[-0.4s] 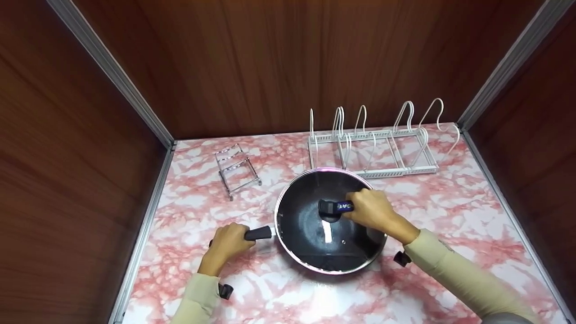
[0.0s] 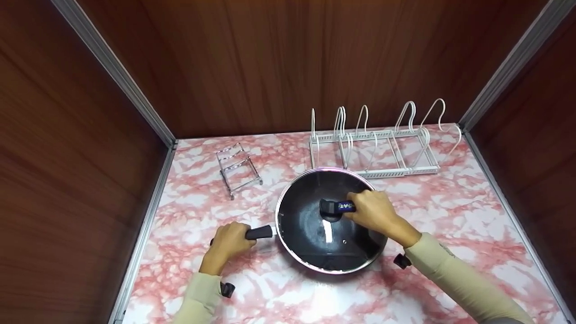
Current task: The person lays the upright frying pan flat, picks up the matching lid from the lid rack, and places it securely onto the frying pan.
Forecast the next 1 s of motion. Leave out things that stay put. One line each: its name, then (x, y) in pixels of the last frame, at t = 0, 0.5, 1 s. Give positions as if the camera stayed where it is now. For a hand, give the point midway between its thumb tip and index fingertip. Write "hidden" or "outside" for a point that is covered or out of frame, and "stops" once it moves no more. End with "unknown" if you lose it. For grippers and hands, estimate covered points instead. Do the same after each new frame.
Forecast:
left hand: (254, 238) (259, 237) (262, 228)

